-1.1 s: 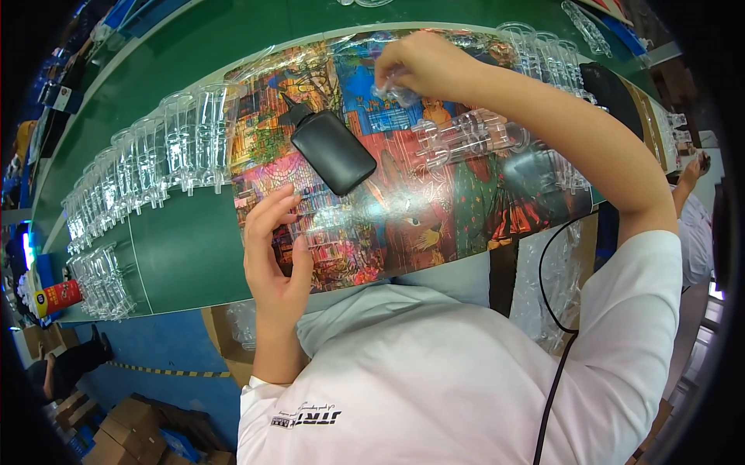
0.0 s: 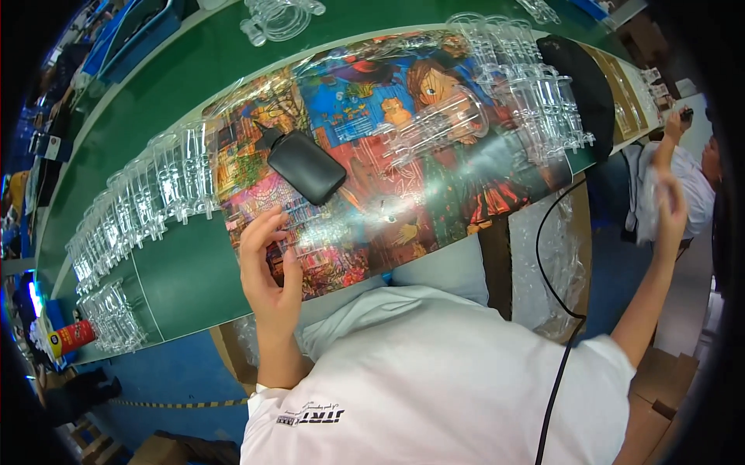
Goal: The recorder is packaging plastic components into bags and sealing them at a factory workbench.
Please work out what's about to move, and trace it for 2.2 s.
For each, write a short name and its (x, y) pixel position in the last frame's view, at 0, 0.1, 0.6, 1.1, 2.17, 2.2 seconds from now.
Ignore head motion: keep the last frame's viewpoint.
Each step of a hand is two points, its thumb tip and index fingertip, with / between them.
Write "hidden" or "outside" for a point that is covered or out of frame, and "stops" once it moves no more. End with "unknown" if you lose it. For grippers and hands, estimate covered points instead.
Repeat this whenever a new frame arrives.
small clear plastic bag: (647, 209) (630, 255) (568, 256) hidden hidden hidden
black glue bottle with nozzle: (305, 165) (305, 165) (305, 165) (305, 165) (561, 131) (560, 128)
left hand: (292, 248)/(280, 217) (291, 250)/(279, 220) (293, 245)/(285, 214) (276, 250)/(267, 227) (446, 151)/(434, 107) (444, 149)/(432, 106)
right hand: (660, 190)/(661, 178) (641, 236)/(643, 229) (570, 264)/(579, 259) (487, 304)/(495, 306) (583, 146)/(551, 111) (584, 142)/(555, 109)

